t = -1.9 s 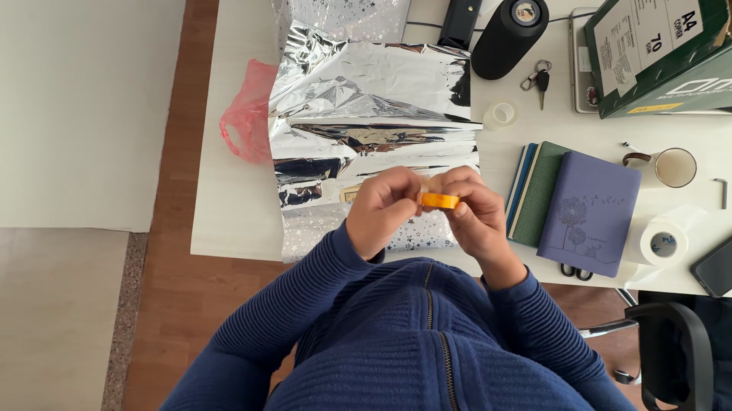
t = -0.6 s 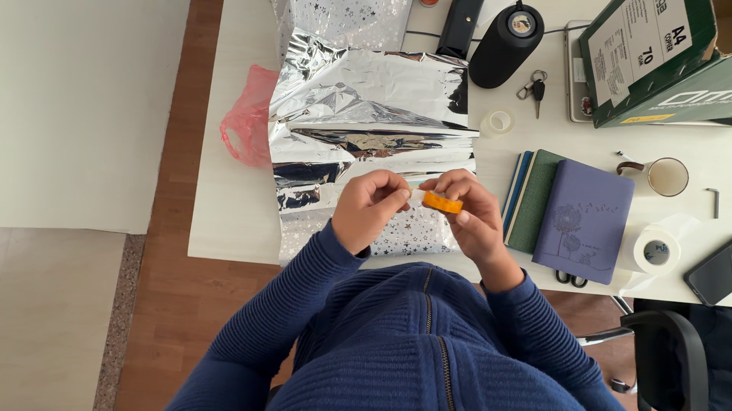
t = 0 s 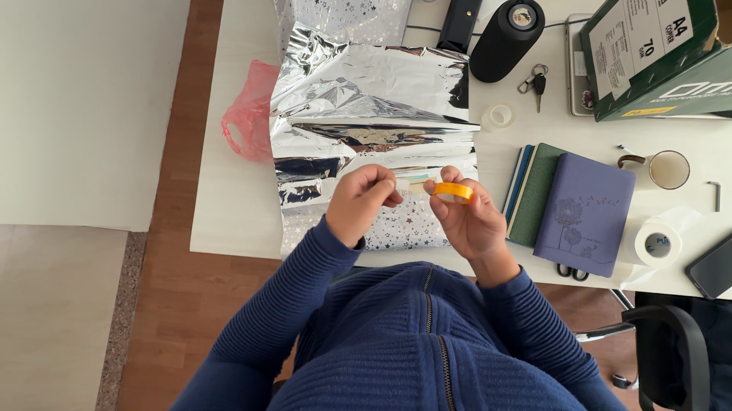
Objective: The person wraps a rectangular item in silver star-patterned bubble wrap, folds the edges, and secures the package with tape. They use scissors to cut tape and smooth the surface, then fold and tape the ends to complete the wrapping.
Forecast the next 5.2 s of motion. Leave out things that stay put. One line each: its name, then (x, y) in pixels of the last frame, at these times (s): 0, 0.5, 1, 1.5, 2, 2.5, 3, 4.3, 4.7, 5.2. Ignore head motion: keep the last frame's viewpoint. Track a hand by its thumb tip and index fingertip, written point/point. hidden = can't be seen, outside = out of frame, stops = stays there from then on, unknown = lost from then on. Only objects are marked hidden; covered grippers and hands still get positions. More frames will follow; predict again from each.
orange tape roll: (453, 192) (474, 202) (536, 210) (582, 211) (561, 215) stops
black-handled scissors: (572, 271) (572, 271) (572, 271) (572, 271) (572, 271) (555, 257) (516, 266) (556, 240) (552, 242) (578, 256)
strip of clear tape: (412, 186) (414, 191) (485, 194) (527, 203) (519, 206) (515, 204) (502, 198) (503, 209) (495, 207) (435, 189)
left hand: (389, 182)/(395, 187) (383, 182)/(388, 187) (459, 181)/(457, 183) (507, 196)/(507, 194) (498, 202)/(499, 201) (495, 198)/(497, 195) (482, 192)/(482, 193) (486, 203)/(487, 200) (484, 203)/(486, 199) (427, 175)/(429, 176)
right hand: (476, 195)/(457, 197) (495, 204)/(480, 211) (537, 227)/(540, 218) (569, 223)/(591, 197) (563, 250)/(567, 254) (535, 264)/(542, 270) (494, 276)/(487, 280) (540, 239)/(532, 261) (536, 243)/(534, 264) (571, 271)/(556, 267)

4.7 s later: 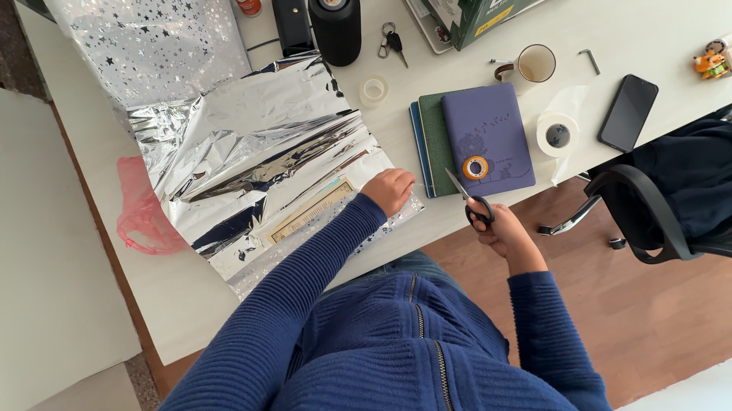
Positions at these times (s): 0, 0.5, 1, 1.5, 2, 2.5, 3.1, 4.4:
black-handled scissors: (470, 200) (497, 203) (480, 136) (470, 138) stops
strip of clear tape: (421, 184) (363, 195) (264, 234) (328, 235) (324, 245) (337, 238) (332, 215) (327, 209)
left hand: (410, 186)/(410, 180) (348, 187)/(351, 186) (242, 233)/(245, 230) (319, 251)/(315, 246) (307, 260)/(302, 249) (334, 245)/(336, 244) (338, 219)/(342, 225) (336, 216)/(341, 224)
right hand: (471, 198)/(479, 217) (507, 210)/(498, 210) (486, 137)/(503, 135) (327, 219)/(319, 219) (344, 235)/(331, 221) (339, 234)/(326, 223) (323, 206)/(316, 197) (319, 201)/(311, 193)

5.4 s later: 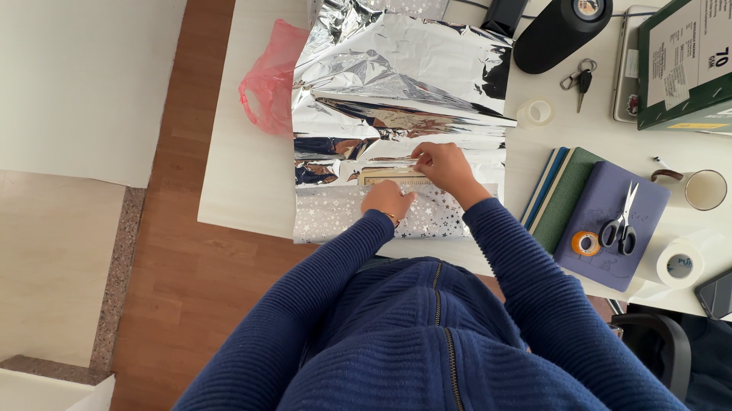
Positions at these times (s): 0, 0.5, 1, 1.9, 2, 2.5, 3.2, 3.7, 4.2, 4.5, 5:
silver star-patterned wrapping sheet: (400, 128) (400, 128) (400, 128) (400, 128) (400, 128) (401, 139) (398, 156) (403, 165) (406, 183) (405, 185) (412, 191)
left hand: (414, 196)/(399, 206) (412, 200)/(411, 189) (408, 213)/(412, 188) (392, 207)/(380, 166) (392, 206)/(381, 167) (314, 141)/(286, 133) (299, 140)/(297, 135) (307, 177)/(307, 166) (314, 199)/(312, 186) (309, 183)/(308, 179) (304, 206)/(307, 206)
right hand: (417, 168)/(415, 158) (416, 175)/(414, 170) (414, 176)/(411, 173) (442, 200)/(453, 169) (442, 200)/(454, 169) (493, 161)/(527, 139) (505, 151)/(526, 118) (513, 190)/(541, 154) (515, 214)/(529, 180) (511, 206)/(523, 182) (515, 224)/(524, 188)

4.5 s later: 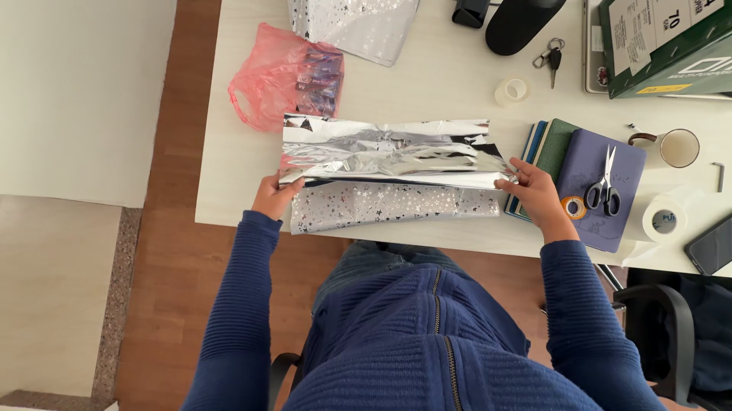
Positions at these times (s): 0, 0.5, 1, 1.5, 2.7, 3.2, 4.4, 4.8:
silver star-patterned wrapping sheet: (396, 174) (404, 179) (404, 192) (400, 204) (404, 211) (398, 211) (401, 218) (403, 220)
left hand: (302, 182)/(301, 178) (299, 205)/(302, 205) (311, 232)/(313, 232) (295, 247)/(313, 236) (375, 229)/(406, 206) (370, 214)/(404, 204) (374, 206)/(361, 169) (368, 212)/(361, 176)
right hand: (502, 185)/(511, 161) (507, 202)/(513, 166) (486, 223)/(493, 218) (496, 237)/(493, 233) (514, 265)/(508, 264) (415, 226)/(410, 189) (420, 216)/(437, 161) (438, 208)/(441, 172)

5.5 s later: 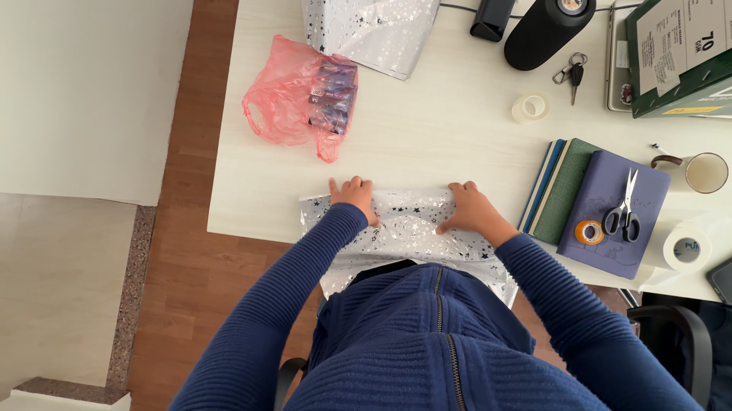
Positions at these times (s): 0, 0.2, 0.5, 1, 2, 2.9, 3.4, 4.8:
silver star-patterned wrapping sheet: (408, 229) (411, 232) (412, 231) (413, 232) (403, 181) (428, 108) (399, 145) (419, 187)
left hand: (378, 229)/(365, 186) (379, 227)/(356, 173) (378, 225)/(356, 182) (373, 236)/(385, 189) (379, 162)/(394, 137) (413, 83)/(417, 73) (387, 156)/(404, 142) (402, 203)/(392, 172)
right hand: (441, 235)/(452, 185) (444, 227)/(460, 194) (444, 210)/(463, 204) (438, 217)/(447, 201) (516, 138)/(505, 116) (498, 115)/(489, 84) (484, 162)/(470, 139) (431, 250)/(447, 224)

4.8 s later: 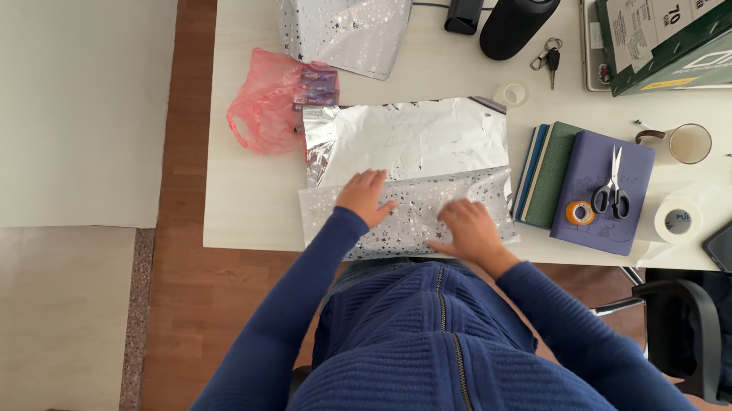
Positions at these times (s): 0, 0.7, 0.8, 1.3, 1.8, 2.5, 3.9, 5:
silver star-patterned wrapping sheet: (408, 183) (409, 185) (411, 185) (408, 184) (404, 183) (404, 179) (421, 193) (427, 207)
left hand: (394, 200)/(380, 171) (398, 204)/(381, 187) (398, 205)/(381, 191) (408, 203)/(392, 186) (423, 200)/(403, 185) (438, 218)/(419, 191) (392, 144)/(392, 136) (400, 181)/(401, 183)
right hand: (426, 243)/(440, 216) (430, 200)/(440, 176) (430, 197)/(440, 175) (434, 164)/(434, 144) (418, 112)/(422, 107) (422, 93)/(429, 95) (450, 125)/(456, 122) (471, 189)/(490, 176)

